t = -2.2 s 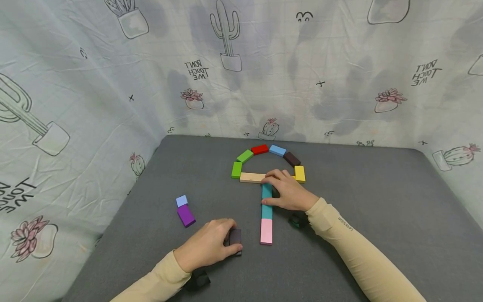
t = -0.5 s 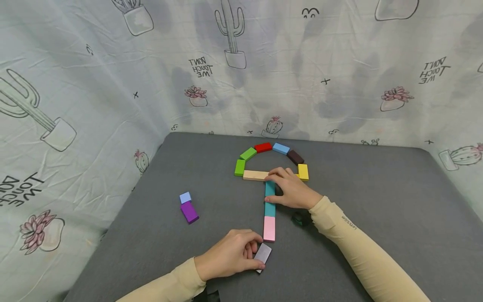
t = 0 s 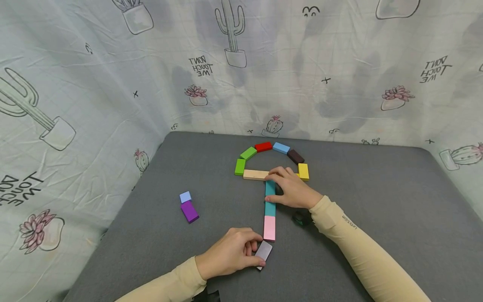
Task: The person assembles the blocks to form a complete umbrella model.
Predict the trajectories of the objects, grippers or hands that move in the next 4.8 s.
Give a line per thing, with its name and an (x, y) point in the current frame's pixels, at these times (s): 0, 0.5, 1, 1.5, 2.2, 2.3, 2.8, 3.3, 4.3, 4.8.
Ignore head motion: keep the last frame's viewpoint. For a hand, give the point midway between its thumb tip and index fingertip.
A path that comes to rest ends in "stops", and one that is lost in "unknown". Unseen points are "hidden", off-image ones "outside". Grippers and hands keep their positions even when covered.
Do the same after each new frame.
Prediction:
purple rectangular block: (189, 211) (189, 211) (189, 211) (189, 211) (189, 211) (189, 211) (189, 211) (190, 213) (221, 235) (238, 245)
left hand: (263, 258) (263, 257) (263, 257) (263, 257) (263, 256) (261, 253) (225, 222) (189, 216) (223, 238) (242, 246)

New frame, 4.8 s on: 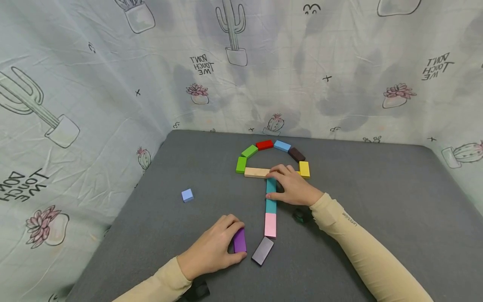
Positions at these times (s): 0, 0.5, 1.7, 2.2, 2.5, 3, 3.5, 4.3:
left hand: (243, 243) (247, 248) (249, 249) (249, 250) (249, 250) (245, 239) (200, 197) (184, 196)

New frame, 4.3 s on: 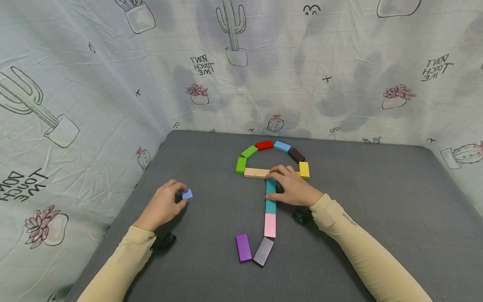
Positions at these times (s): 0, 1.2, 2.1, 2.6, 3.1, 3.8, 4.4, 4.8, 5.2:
small light blue cube: (187, 195) (227, 213) (239, 225) (241, 225) stops
left hand: (183, 197) (224, 218) (238, 231) (239, 230) (241, 229) (245, 235) stops

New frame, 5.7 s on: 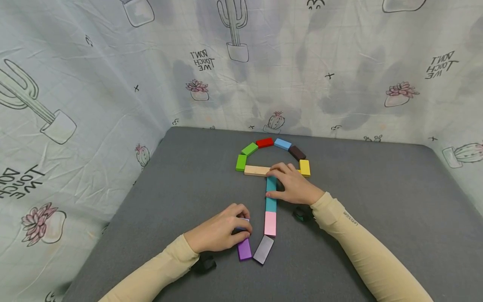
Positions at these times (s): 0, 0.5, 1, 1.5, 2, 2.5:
left hand: (247, 238) (249, 236) (249, 236) (249, 193) (268, 158) unknown

